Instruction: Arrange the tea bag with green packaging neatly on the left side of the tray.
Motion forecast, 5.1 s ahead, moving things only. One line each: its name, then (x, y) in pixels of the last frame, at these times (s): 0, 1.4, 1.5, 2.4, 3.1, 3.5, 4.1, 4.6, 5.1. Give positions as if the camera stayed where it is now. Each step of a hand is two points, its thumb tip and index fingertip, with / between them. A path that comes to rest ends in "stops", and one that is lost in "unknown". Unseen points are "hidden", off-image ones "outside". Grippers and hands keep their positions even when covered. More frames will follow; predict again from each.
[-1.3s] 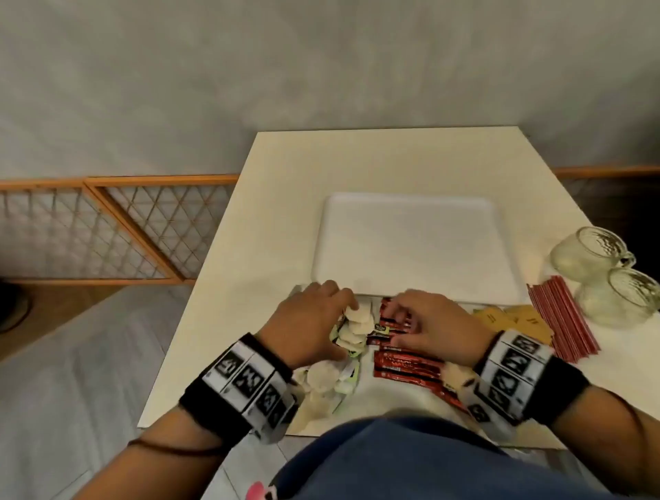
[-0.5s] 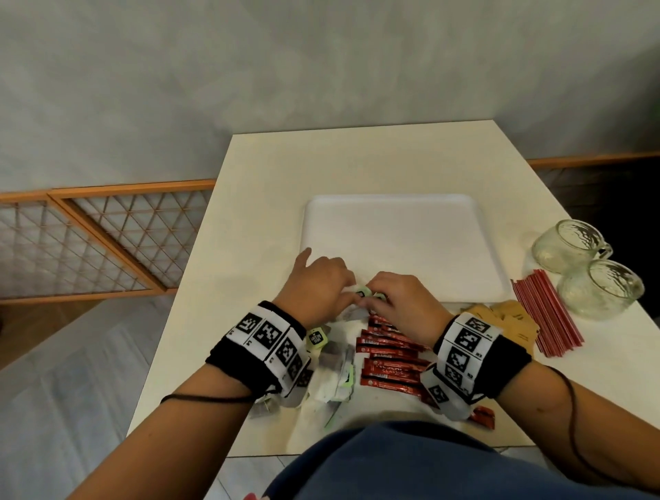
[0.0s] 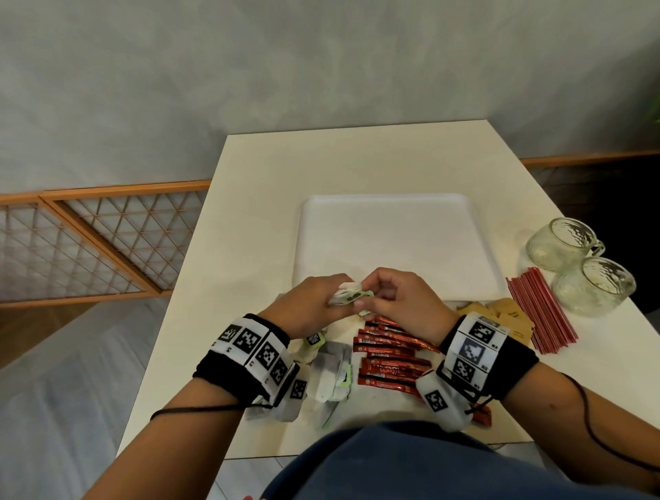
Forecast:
bunch of green-tagged tea bags: (349, 295) (344, 282) (348, 279) (351, 279) (343, 257) (344, 260) (335, 256) (333, 253) (349, 255)
left hand: (361, 305)/(359, 294) (358, 264)/(358, 283) (361, 259)/(365, 280) (374, 287)/(372, 278) (357, 259)/(356, 243) (363, 259)/(361, 248) (354, 258)/(353, 250) (346, 252)/(345, 246) (372, 258)/(369, 248)
right hand: (354, 304)/(359, 294) (388, 267)/(393, 257) (382, 271)/(387, 261) (367, 270)/(369, 262) (385, 253)/(381, 257) (379, 252)/(376, 259) (389, 257)/(372, 260) (384, 240)/(386, 245) (377, 235)/(379, 239)

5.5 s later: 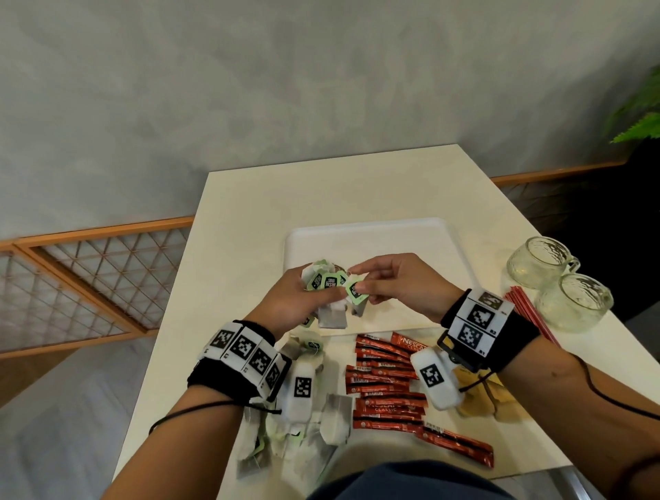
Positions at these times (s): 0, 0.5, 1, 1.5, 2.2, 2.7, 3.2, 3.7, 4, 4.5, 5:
bunch of green-tagged tea bags: (326, 288) (286, 255) (276, 245) (280, 244) (274, 243) (264, 240) (265, 239) (260, 238) (260, 238) (263, 239) (267, 238)
green-tagged tea bag: (356, 294) (329, 275) (296, 231) (293, 226) (288, 220) stops
green-tagged tea bag: hidden hidden hidden hidden (290, 244) (290, 242) (292, 244) (302, 244) (317, 232) (310, 229) (305, 219)
left hand: (346, 289)/(345, 279) (302, 251)/(303, 249) (288, 244)/(289, 242) (293, 244)/(292, 240) (288, 243)/(287, 249) (284, 238)/(284, 233) (284, 236)/(281, 229) (274, 231)/(275, 231) (273, 231)/(273, 231) (277, 233)/(277, 232) (279, 238)/(284, 237)
right hand: (358, 288)/(353, 277) (329, 274)/(333, 270) (301, 234)/(309, 231) (296, 229)/(306, 225) (293, 237)/(294, 233) (291, 238)/(298, 242) (294, 242)/(299, 244) (307, 244)/(311, 246) (321, 232)/(326, 232) (313, 223)/(323, 219) (308, 230)/(303, 229)

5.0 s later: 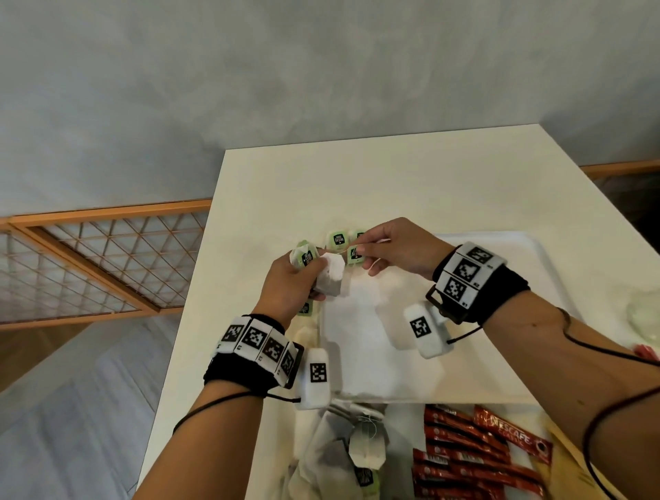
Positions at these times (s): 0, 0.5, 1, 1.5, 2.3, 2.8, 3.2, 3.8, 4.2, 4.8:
bunch of green-tagged tea bags: (305, 259) (305, 261) (293, 261) (313, 264) (288, 255) (328, 265) (310, 255) (317, 256) (303, 260) (306, 273)
green-tagged tea bag: (332, 272) (342, 270) (337, 263) stops
green-tagged tea bag: hidden hidden hidden hidden (349, 271) (360, 246) (344, 260) (352, 260) (370, 261) (360, 258)
left hand: (322, 259)/(328, 257) (322, 254)/(329, 256) (310, 255)/(314, 257) (332, 255)/(338, 262) (312, 246)/(305, 240) (355, 267)/(354, 265) (329, 252)/(329, 256) (339, 248)/(342, 249) (318, 252)/(325, 258) (314, 263)/(326, 260)
right hand: (360, 251)/(353, 248) (344, 264)/(348, 259) (340, 262)/(346, 254) (340, 246)/(331, 243) (345, 268)/(350, 271) (353, 237)/(355, 246) (359, 240)/(355, 247) (357, 253)/(361, 243) (380, 254)/(377, 248) (376, 247)/(373, 240)

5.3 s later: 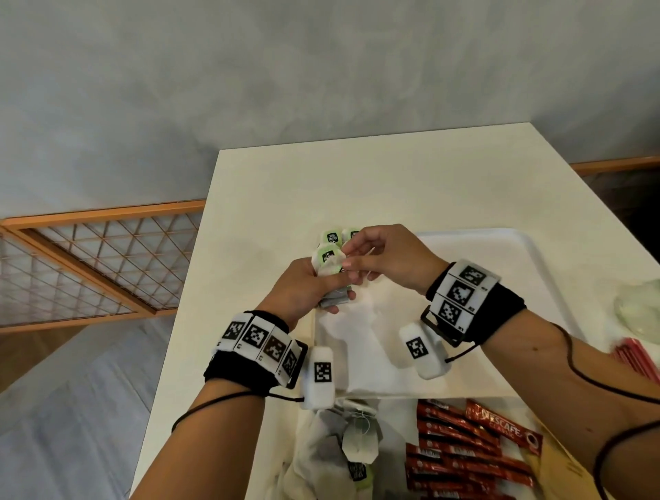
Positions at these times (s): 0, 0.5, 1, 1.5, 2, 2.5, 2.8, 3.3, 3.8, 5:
green-tagged tea bag: hidden (341, 273) (354, 270) (359, 277) (382, 244) (372, 235) stops
green-tagged tea bag: hidden hidden hidden hidden hidden hidden hidden (337, 253) (361, 222) (377, 258)
left hand: (356, 274)/(357, 272) (336, 257)/(349, 271) (337, 257)/(345, 263) (346, 261)/(347, 269) (319, 249)/(334, 271) (318, 264)/(326, 271) (329, 260)/(337, 269) (343, 257)/(350, 262) (333, 266)/(337, 269) (335, 259)/(338, 260)
right hand: (344, 264)/(345, 256) (347, 269)/(348, 260) (359, 253)/(360, 254) (359, 261)/(357, 254) (382, 234)/(383, 233) (375, 227)/(375, 224) (354, 217)/(356, 218) (348, 245)/(350, 239) (372, 217)/(369, 214) (363, 237)/(355, 229)

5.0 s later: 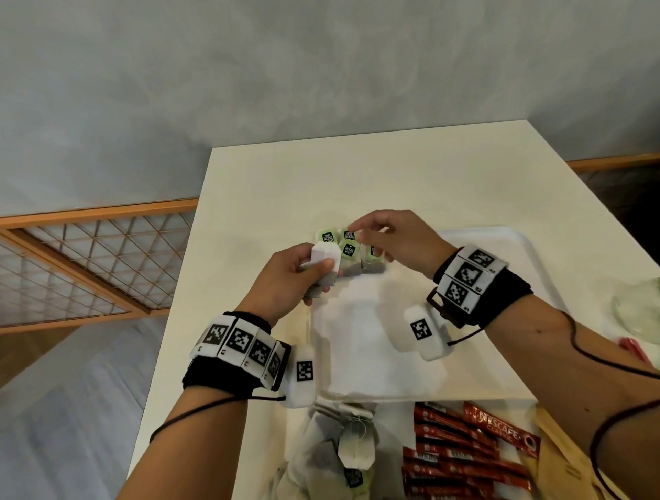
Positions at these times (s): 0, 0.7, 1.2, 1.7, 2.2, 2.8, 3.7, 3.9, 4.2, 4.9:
green-tagged tea bag: hidden (342, 255) (341, 245) (334, 284) (326, 273) hidden hidden (327, 273) stops
green-tagged tea bag: hidden hidden hidden (293, 270) (300, 276) (328, 271) (341, 267) (351, 272) (356, 276) (351, 272)
left hand: (330, 261)/(333, 261) (325, 245)/(329, 255) (321, 248)/(331, 250) (289, 269)/(290, 243) (299, 270)/(286, 240) (322, 254)/(320, 240) (332, 251)/(329, 225) (314, 246)/(313, 229) (302, 255)/(304, 246) (320, 260)/(315, 263)
right hand: (359, 238)/(351, 229) (351, 250)/(350, 246) (349, 235)/(350, 236) (338, 268)/(340, 269) (329, 260)/(332, 256) (327, 273)/(334, 257) (342, 250)/(345, 249) (354, 261)/(358, 259) (359, 267)/(363, 265) (374, 238)/(378, 239)

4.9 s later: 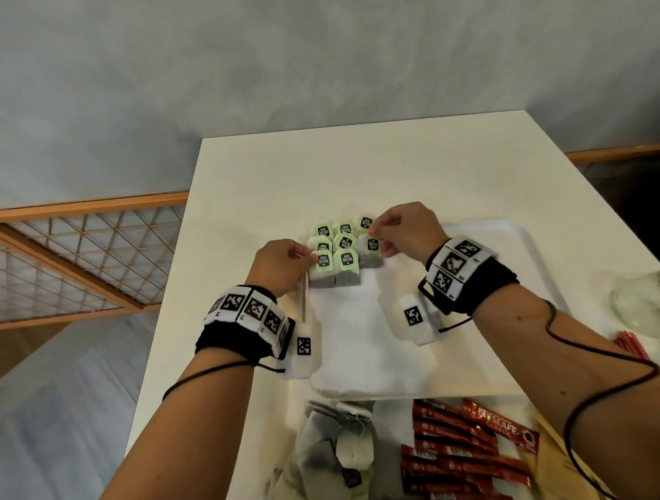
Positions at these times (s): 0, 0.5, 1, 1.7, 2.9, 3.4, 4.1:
small bunch of green-tagged tea bags: (349, 425) (349, 425) (349, 425) (356, 424) (365, 416) (363, 352) (377, 339)
green-tagged tea bag: hidden hidden hidden hidden (408, 378) (422, 370) (421, 339)
left hand: (316, 255)/(310, 258) (311, 247)/(303, 250) (335, 435)/(350, 393) (359, 441)/(354, 403) (399, 441)/(401, 412) (400, 354)/(396, 345) (400, 326)/(396, 335)
right hand: (371, 232)/(375, 233) (380, 238)/(387, 234) (378, 421)/(373, 383) (365, 463)/(361, 413) (428, 351)/(429, 358) (436, 339)/(439, 345) (441, 335)/(442, 308)

